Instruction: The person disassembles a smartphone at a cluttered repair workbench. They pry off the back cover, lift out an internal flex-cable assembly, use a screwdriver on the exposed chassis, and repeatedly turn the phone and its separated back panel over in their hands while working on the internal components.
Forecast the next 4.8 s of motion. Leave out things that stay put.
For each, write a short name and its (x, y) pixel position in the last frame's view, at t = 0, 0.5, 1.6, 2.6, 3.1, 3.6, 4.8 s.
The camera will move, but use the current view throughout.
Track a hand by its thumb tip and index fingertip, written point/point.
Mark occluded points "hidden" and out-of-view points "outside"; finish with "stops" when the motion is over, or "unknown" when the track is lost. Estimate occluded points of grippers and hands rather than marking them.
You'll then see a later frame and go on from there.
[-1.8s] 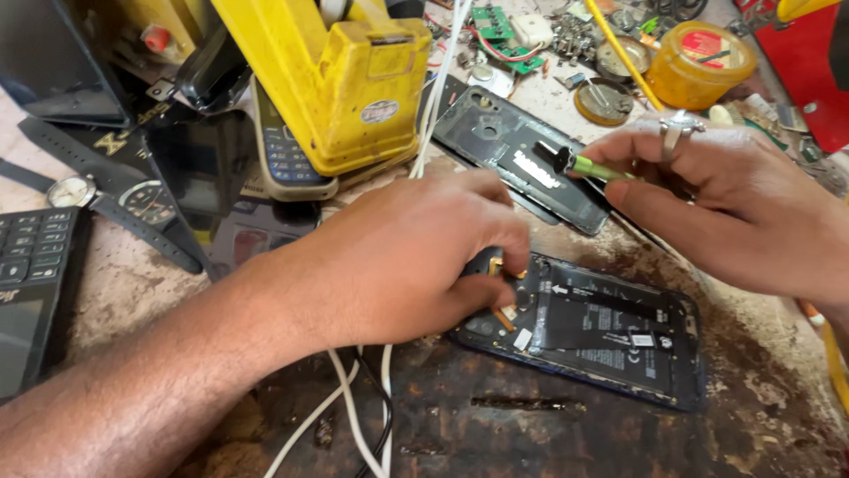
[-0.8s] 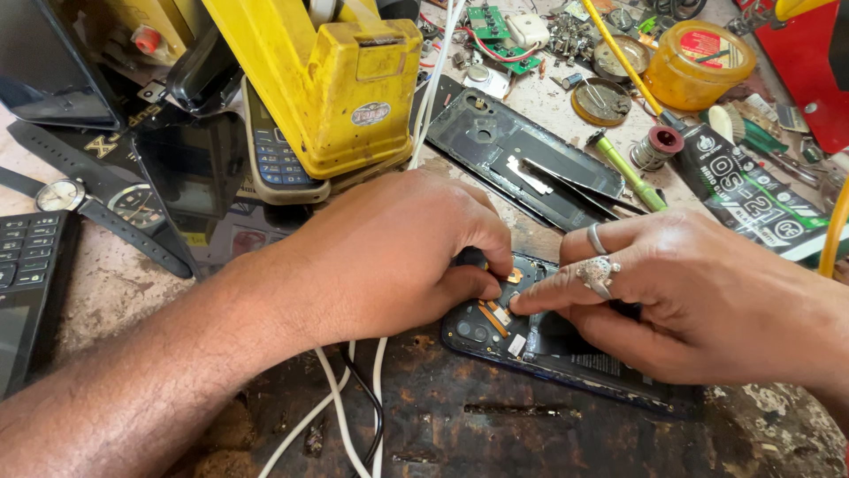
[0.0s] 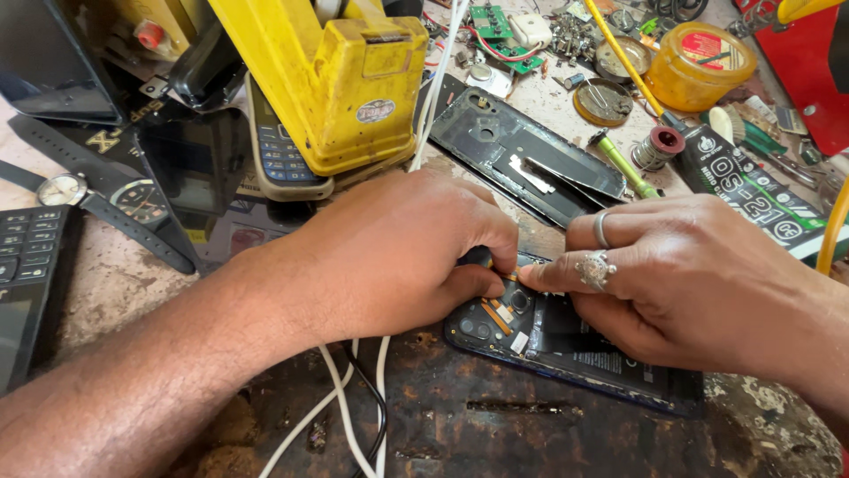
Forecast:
blue smartphone with back cover removed: (573, 332) (570, 332) (567, 324) (608, 200) (652, 164) (654, 168) (715, 142)
left hand: (488, 291)/(503, 268) (484, 292)/(503, 268) (491, 388)/(543, 191) (542, 147)/(537, 99) (532, 123)/(572, 9) (528, 124)/(569, 8) (632, 33)/outside
right hand: (585, 298)/(542, 282) (581, 290)/(538, 278) (627, 417)/(590, 272) (705, 137)/(537, 176) (796, 85)/(564, 143) (807, 98)/(566, 145) outside/(619, 105)

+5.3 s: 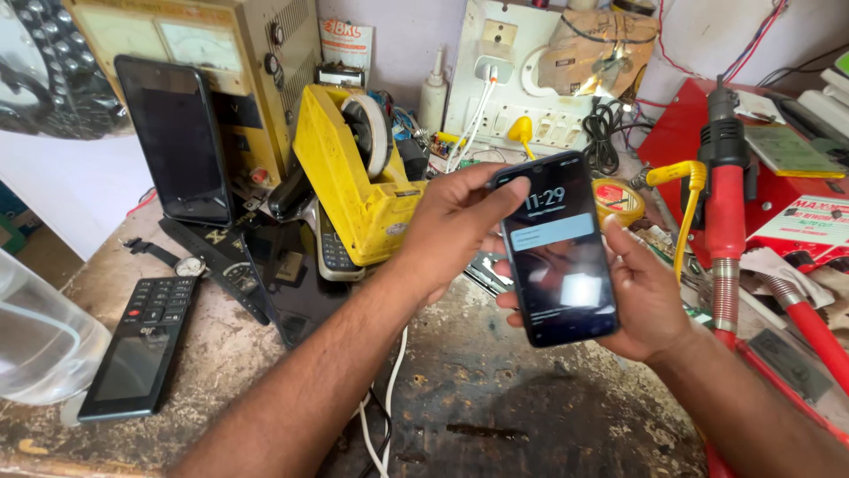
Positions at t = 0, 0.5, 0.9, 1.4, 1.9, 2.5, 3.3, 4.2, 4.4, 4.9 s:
blue smartphone with back cover removed: (556, 250) (546, 218) (500, 234) (501, 229) (498, 235) (517, 229) (524, 214) (524, 276) (506, 288) (518, 285)
left hand: (517, 187)/(529, 180) (355, 115)/(484, 80) (350, 105)/(510, 77) (354, 118)/(513, 88) (362, 111)/(523, 86) (357, 128)/(503, 91) (465, 157)/(567, 188) (405, 146)/(558, 140) (421, 157)/(564, 162) (440, 160)/(562, 172)
right hand: (617, 214)/(524, 229) (502, 314)/(570, 185) (487, 326)/(540, 210) (492, 319)/(548, 203) (490, 329)/(546, 212) (501, 332)/(559, 215) (509, 298)/(551, 205) (609, 244)/(587, 224) (575, 258)/(558, 240) (583, 259)/(572, 233)

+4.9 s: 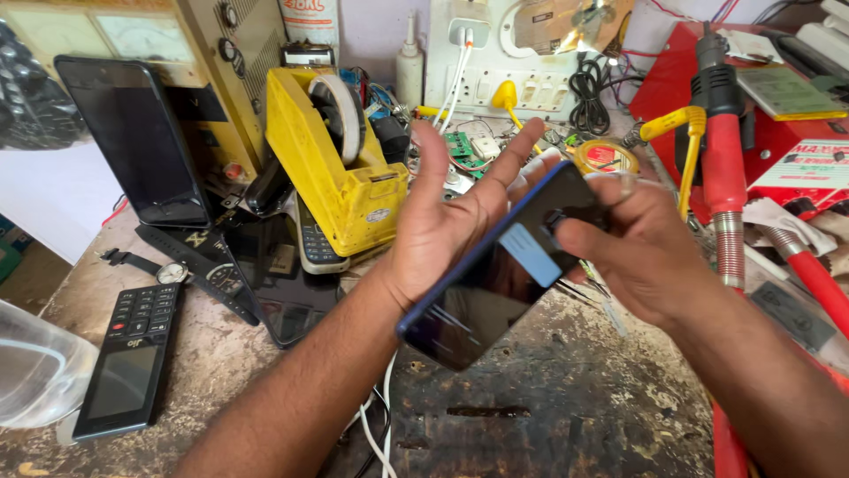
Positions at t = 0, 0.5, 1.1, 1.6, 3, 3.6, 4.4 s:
blue smartphone with back cover removed: (504, 266) (564, 188) (536, 189) (526, 173) (535, 223) (516, 189) (521, 322)
left hand: (405, 142)/(543, 141) (544, 256)/(513, 153) (575, 259)/(550, 168) (553, 234)/(487, 165) (508, 225)/(596, 225) (526, 184)/(518, 155) (482, 294)/(457, 286)
right hand: (569, 234)/(557, 206) (612, 172)/(609, 150) (748, 227)/(761, 88) (777, 150)/(613, 127) (623, 175)/(604, 131) (525, 278)/(587, 144) (575, 378)/(524, 266)

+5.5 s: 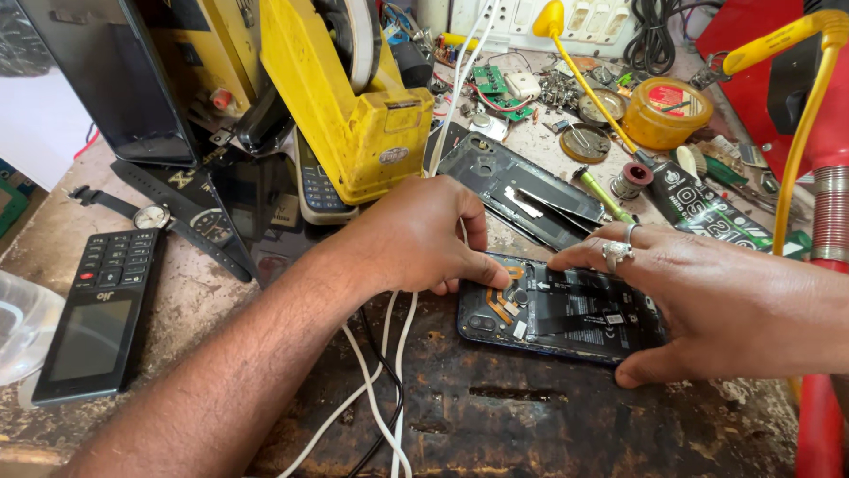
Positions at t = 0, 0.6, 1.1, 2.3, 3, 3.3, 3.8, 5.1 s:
left hand: (503, 285)/(469, 261) (497, 259)/(473, 270) (510, 268)/(497, 273) (482, 310)/(476, 302) (485, 302)/(479, 295) (470, 302)/(469, 299) (470, 305)/(469, 304) (475, 305)/(469, 307)
right hand: (627, 374)/(559, 260) (538, 271)/(528, 243) (516, 287)/(516, 277) (506, 277)/(508, 275) (502, 282)/(508, 275) (505, 281)/(509, 279) (503, 290)/(508, 284) (505, 305)/(503, 287)

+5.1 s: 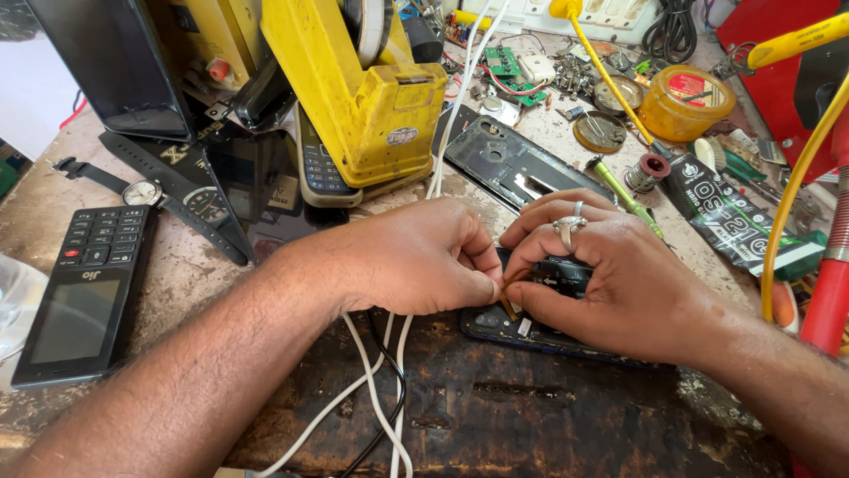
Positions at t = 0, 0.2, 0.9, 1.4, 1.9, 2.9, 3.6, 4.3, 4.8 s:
small strip of clear tape: hidden hidden hidden hidden hidden (372, 21) (403, 59) (407, 84) (420, 84)
left hand: (486, 297)/(479, 299) (485, 297)/(483, 297) (483, 252)/(474, 249) (492, 289)/(492, 266) (487, 284)/(487, 261) (367, 115)/(325, 3) (366, 123)/(380, 26) (373, 110)/(386, 57) (373, 111)/(402, 58)
right hand: (519, 299)/(517, 280) (516, 300)/(520, 282) (532, 271)/(529, 250) (539, 269)/(526, 254) (561, 273)/(528, 265) (387, 31)/(408, 49) (413, 59)/(431, 78) (408, 83)/(426, 110) (413, 92)/(419, 119)

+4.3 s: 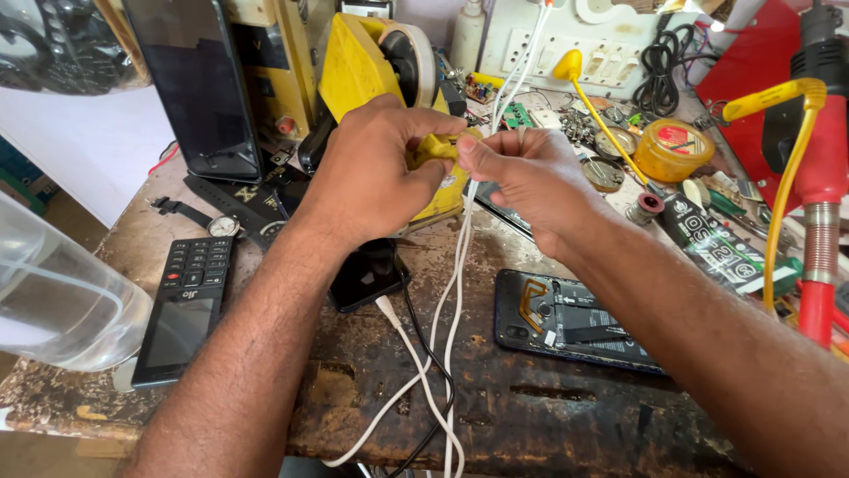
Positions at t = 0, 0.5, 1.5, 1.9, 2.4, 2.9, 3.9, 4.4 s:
blue smartphone with back cover removed: (584, 321) (584, 321) (584, 321) (584, 321) (584, 321) (587, 316) (584, 229) (585, 290)
small strip of clear tape: (459, 143) (469, 144) (562, 188) (564, 196) (564, 222) (560, 240) (593, 227) (611, 220)
left hand: (441, 165)/(452, 128) (443, 166)/(464, 129) (537, 191)/(542, 189) (557, 205)/(559, 212) (554, 240)/(543, 238) (538, 300)/(490, 263) (565, 199)/(563, 188) (569, 226)/(569, 223)
right hand: (462, 144)/(470, 162) (465, 150)/(466, 169) (702, 121)/(581, 182) (660, 157)/(572, 187) (587, 217)/(577, 211) (576, 243)/(564, 244) (566, 287)/(667, 139) (632, 216)/(658, 138)

